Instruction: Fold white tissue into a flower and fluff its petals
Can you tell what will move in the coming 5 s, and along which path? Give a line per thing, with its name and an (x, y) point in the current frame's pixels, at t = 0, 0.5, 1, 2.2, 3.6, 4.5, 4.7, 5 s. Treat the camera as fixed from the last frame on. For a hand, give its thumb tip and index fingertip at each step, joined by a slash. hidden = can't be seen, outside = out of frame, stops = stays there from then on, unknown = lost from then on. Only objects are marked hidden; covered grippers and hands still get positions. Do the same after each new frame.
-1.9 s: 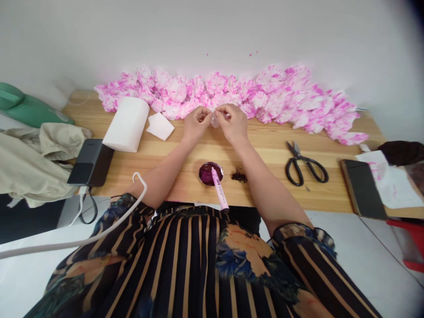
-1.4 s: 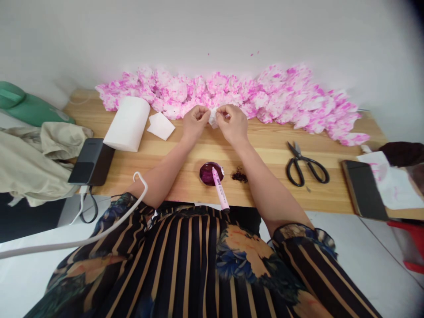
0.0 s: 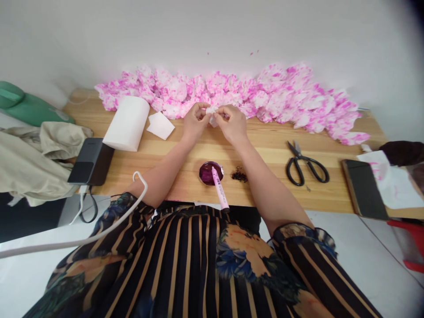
left hand: (209, 114)/(208, 107) (210, 114)/(209, 105) (210, 112)/(207, 103) (212, 113)/(208, 100) (214, 111)/(206, 98) stops

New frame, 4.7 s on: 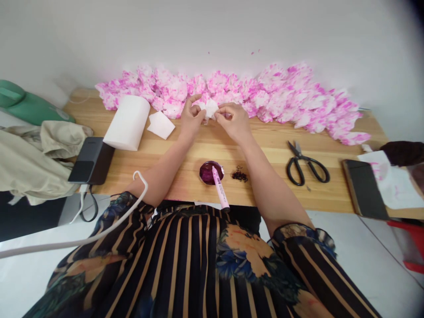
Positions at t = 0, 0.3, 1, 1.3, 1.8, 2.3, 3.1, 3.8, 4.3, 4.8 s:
left hand: (208, 107)/(202, 96) (210, 108)/(204, 98) (207, 113)/(211, 111) (212, 111)/(213, 114) (209, 113)/(211, 115) (208, 111)/(208, 112) (210, 115)/(211, 116) stops

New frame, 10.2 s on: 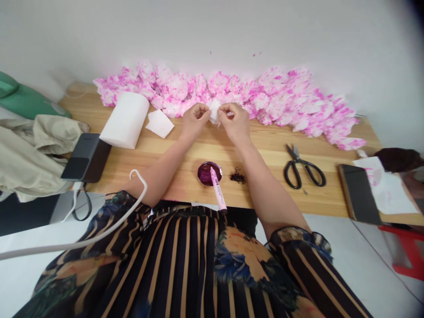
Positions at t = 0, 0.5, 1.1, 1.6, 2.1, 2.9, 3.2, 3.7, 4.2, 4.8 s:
left hand: (209, 112)/(207, 114) (209, 111)/(206, 113) (209, 111)/(207, 113) (208, 112)/(208, 112) (209, 113)/(210, 114) (210, 113)/(209, 114) (211, 113)/(210, 115) (205, 102)/(202, 109) (204, 100)/(202, 108) (216, 112)/(209, 103)
right hand: (218, 110)/(217, 114) (215, 112)/(214, 114) (216, 111)/(215, 114) (219, 109)/(217, 109) (219, 111)/(216, 112) (217, 110)/(217, 116) (222, 105)/(219, 113) (222, 106)/(219, 104) (215, 113)/(215, 116) (213, 112)/(215, 118)

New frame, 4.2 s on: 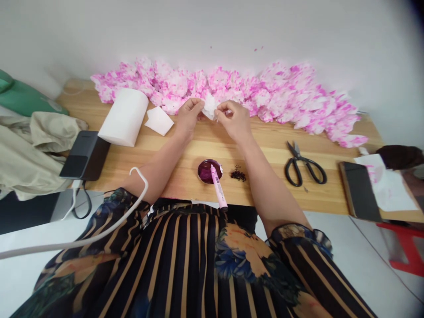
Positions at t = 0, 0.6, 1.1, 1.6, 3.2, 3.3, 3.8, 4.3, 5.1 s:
left hand: (204, 97)/(202, 105) (217, 109)/(210, 100) (212, 105)/(207, 93) (213, 109)/(207, 92) (208, 102)/(203, 90) (209, 100)/(203, 90) (210, 103)/(204, 88) (213, 109)/(207, 91) (205, 100)/(199, 94)
right hand: (216, 109)/(215, 112) (213, 109)/(215, 115) (219, 102)/(219, 115) (216, 111)/(217, 116) (216, 104)/(218, 117) (214, 110)/(216, 117) (218, 102)/(215, 104) (214, 111)/(210, 110) (220, 103)/(217, 101)

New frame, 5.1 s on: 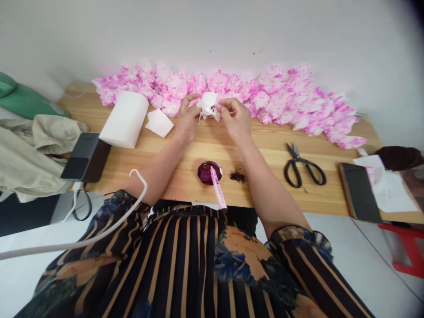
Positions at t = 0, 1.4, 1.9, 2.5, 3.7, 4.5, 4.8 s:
white tissue flower: (209, 105) (223, 109) (224, 112) (227, 121) (232, 106) (226, 107) (228, 105)
left hand: (204, 103)/(198, 96) (214, 106)/(212, 95) (222, 108)/(214, 116) (226, 109)/(222, 114) (224, 112)/(219, 117) (221, 114)/(215, 121) (220, 115)/(217, 116)
right hand: (219, 105)/(217, 104) (225, 107)/(220, 110) (226, 113)/(222, 113) (228, 116)/(227, 116) (228, 104)/(231, 107) (228, 107)/(230, 107) (230, 104)/(232, 106)

